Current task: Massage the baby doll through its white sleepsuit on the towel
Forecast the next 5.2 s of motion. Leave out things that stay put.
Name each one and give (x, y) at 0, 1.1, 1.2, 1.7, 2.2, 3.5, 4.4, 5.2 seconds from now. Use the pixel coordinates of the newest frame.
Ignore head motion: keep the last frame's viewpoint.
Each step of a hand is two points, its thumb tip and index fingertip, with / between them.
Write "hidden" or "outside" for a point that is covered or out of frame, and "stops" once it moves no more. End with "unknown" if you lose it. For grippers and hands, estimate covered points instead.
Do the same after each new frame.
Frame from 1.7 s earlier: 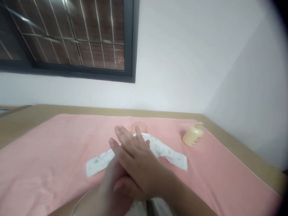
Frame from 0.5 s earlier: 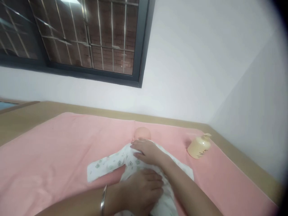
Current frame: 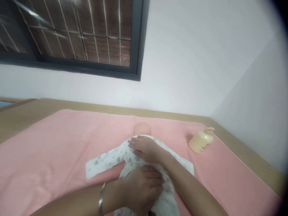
baby doll in white sleepsuit: (141, 164) (143, 166) (142, 165) (140, 167) (140, 165) (140, 167) (141, 171) (142, 166)
left hand: (154, 202)/(158, 198) (156, 201)/(163, 194) (155, 200)/(162, 195) (155, 200)/(159, 196) (154, 201)/(160, 196) (154, 200)/(160, 196) (152, 171)/(161, 176) (141, 144)/(135, 144)
right hand: (134, 152)/(128, 149) (138, 150)/(133, 148) (139, 152)/(134, 151) (140, 156)/(132, 156) (143, 156)/(136, 150) (139, 156)/(136, 156) (143, 156)/(137, 146) (148, 136)/(149, 142)

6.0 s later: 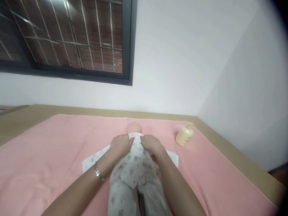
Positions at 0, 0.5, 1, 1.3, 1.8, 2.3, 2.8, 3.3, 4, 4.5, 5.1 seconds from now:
left hand: (134, 138)/(128, 142) (135, 144)/(129, 143) (135, 142)/(130, 143) (133, 136)/(127, 141) (132, 139)/(128, 142) (133, 141)/(129, 139) (133, 141)/(130, 141) (133, 133)/(129, 140) stops
right hand: (141, 138)/(142, 143) (141, 134)/(143, 139) (140, 134)/(142, 140) (136, 137)/(141, 141) (139, 135)/(141, 141) (141, 138)/(142, 143) (140, 135)/(141, 140) (135, 135)/(140, 140) stops

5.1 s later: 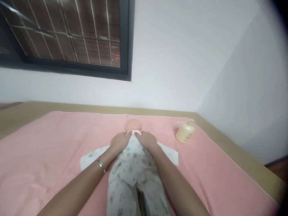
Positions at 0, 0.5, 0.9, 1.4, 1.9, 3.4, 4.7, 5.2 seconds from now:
left hand: (131, 131)/(129, 139) (131, 134)/(129, 139) (134, 139)/(130, 141) (136, 142)/(133, 142) (136, 142)/(131, 141) (130, 135)/(126, 140) (131, 133)/(127, 139) (130, 136)/(127, 139)
right hand: (136, 132)/(140, 137) (139, 135)/(141, 140) (141, 137)/(142, 142) (143, 132)/(144, 138) (139, 132)/(141, 138) (138, 133)/(140, 138) (137, 132)/(140, 138) (138, 137)/(140, 141)

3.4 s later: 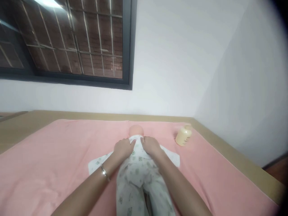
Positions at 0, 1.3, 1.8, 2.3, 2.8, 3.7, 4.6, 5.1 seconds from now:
left hand: (135, 140)/(130, 145) (135, 138)/(132, 144) (134, 141)/(131, 144) (134, 155)/(134, 152) (136, 143)/(130, 146) stops

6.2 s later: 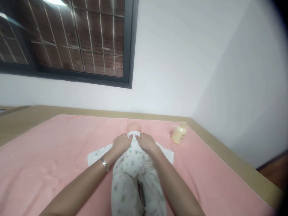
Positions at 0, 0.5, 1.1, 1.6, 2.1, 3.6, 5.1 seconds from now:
baby doll in white sleepsuit: (135, 160) (135, 159) (135, 159) (134, 155) (132, 154) (132, 154) (138, 146)
left hand: (133, 134)/(128, 139) (133, 133)/(128, 137) (132, 134)/(129, 139) (146, 167)/(144, 168) (145, 167)/(142, 168) (145, 168)/(142, 168) (173, 127)/(176, 126)
right hand: (136, 135)/(140, 138) (137, 132)/(140, 138) (138, 132)/(140, 138) (129, 143)/(123, 136) (132, 141)/(127, 135) (130, 141)/(124, 137) (195, 113)/(193, 110)

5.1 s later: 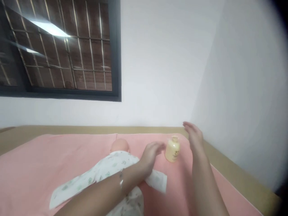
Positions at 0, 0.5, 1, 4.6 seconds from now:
left hand: (159, 145)/(163, 145) (164, 131)/(167, 132) unknown
right hand: (186, 125)/(184, 122) (171, 130)/(167, 128) (172, 130)/(167, 130) outside/(46, 169)

